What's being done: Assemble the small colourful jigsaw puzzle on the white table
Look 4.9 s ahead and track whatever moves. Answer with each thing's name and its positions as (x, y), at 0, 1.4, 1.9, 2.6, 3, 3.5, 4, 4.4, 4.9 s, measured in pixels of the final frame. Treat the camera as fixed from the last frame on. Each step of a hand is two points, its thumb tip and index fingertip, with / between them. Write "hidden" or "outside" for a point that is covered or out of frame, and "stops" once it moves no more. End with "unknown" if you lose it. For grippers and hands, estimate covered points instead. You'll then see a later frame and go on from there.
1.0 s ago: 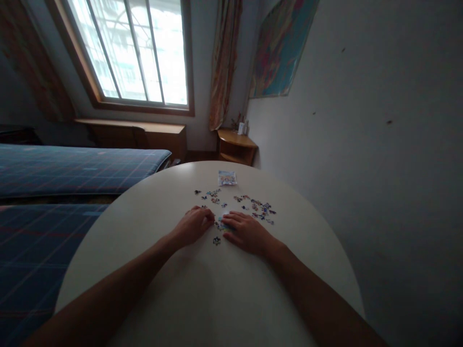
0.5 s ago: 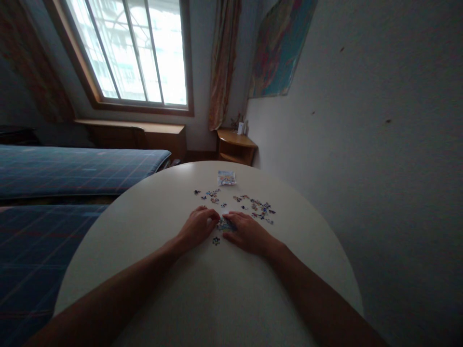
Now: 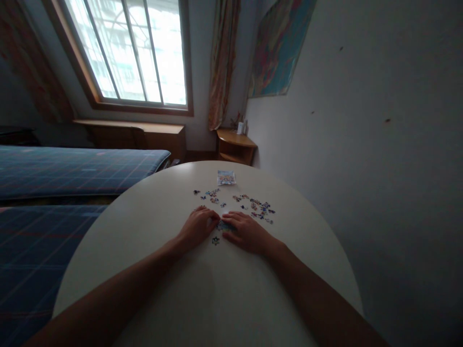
small multicoloured jigsaw piece: hidden (211, 214) (211, 214) (211, 215) (212, 217) (219, 221) stops
left hand: (217, 220)/(219, 221) (215, 218)/(213, 209) (207, 214)/(208, 215) (208, 215)/(208, 215) (207, 216)/(209, 216) (217, 221)/(219, 223) stops
right hand: (223, 235)/(220, 220) (226, 237)/(220, 225) (234, 234)/(227, 227) (234, 226)/(226, 221) stops

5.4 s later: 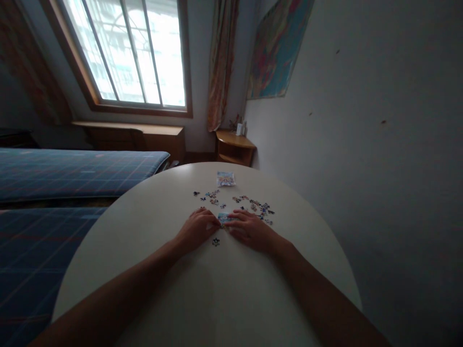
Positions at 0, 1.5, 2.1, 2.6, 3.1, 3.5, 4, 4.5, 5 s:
dark patterned jigsaw piece: (216, 242) (216, 242) (218, 241) (220, 235) (219, 231) stops
left hand: (218, 226)/(221, 227) (213, 245)/(212, 238) (217, 246)/(215, 241) (218, 237)/(218, 234) (219, 231)/(219, 227) (220, 232)/(220, 230) (215, 230)/(218, 226) (217, 232)/(217, 231) (219, 233)/(219, 231)
right hand: (232, 232)/(224, 226) (239, 227)/(232, 221) stops

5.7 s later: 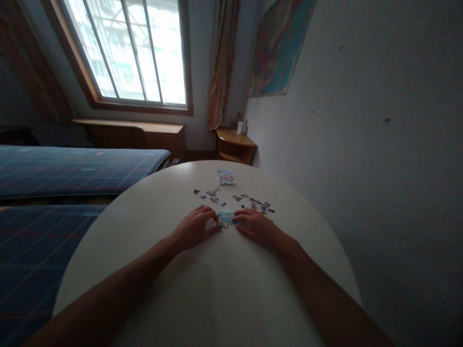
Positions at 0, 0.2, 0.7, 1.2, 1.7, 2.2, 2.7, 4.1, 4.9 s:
left hand: (217, 228)/(218, 224) (219, 225)/(220, 217) (219, 227)/(221, 220) (207, 213)/(211, 212) (201, 211)/(202, 212) (214, 217)/(218, 203) (207, 211)/(212, 209) (200, 211)/(205, 208) (197, 205)/(201, 202)
right hand: (238, 227)/(232, 221) (238, 227)/(232, 221) (237, 227)/(231, 222) (238, 228)/(231, 221) (255, 219)/(249, 214) (254, 217)/(247, 214) (254, 218)/(247, 214) (258, 216)/(248, 214) (259, 216)/(248, 214)

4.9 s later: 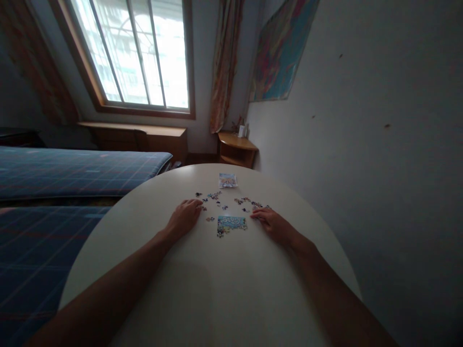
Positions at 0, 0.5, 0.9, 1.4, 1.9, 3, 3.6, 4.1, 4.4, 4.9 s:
black jigsaw piece: (199, 195) (199, 195) (199, 195) hidden hidden (198, 210) stops
left hand: (199, 208)/(203, 205) (207, 211)/(210, 203) (203, 208)/(203, 202) (198, 204)/(199, 201) (195, 206)/(199, 192) (193, 206)/(200, 201) (202, 218)/(201, 210) (203, 215)/(205, 211) (207, 217)/(207, 209) (209, 215)/(208, 206)

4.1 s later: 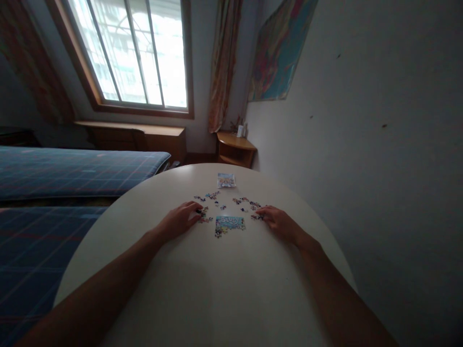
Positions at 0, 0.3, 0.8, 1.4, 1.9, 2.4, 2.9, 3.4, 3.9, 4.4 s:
small yellowish jigsaw piece: hidden hidden hidden hidden hidden hidden hidden (241, 215) (243, 220) (246, 224)
left hand: (201, 215)/(203, 211) (205, 217)/(205, 209) (207, 215)/(206, 206) (209, 214)/(208, 205) (217, 239)/(223, 234) (218, 245)/(227, 236) (219, 245)/(226, 236) (217, 244)/(224, 235) (216, 244)/(223, 235) (216, 244)/(228, 232)
right hand: (267, 220)/(255, 214) (262, 217)/(255, 213) (251, 219)/(245, 218) (251, 217)/(250, 207) (256, 221)/(256, 208) (262, 215)/(263, 205) (243, 215)/(243, 202) (245, 218)/(240, 218) (244, 221)/(240, 223) (249, 227)/(243, 225)

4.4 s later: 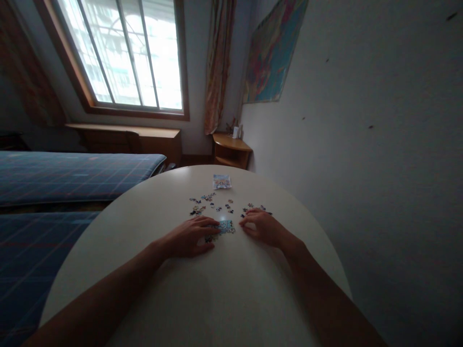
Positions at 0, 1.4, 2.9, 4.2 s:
small yellowish jigsaw piece: (241, 225) (227, 242) (224, 236) (226, 235)
right hand: (244, 228)/(238, 227) (231, 244)/(229, 244) (226, 235)/(229, 237) (231, 237)/(227, 237)

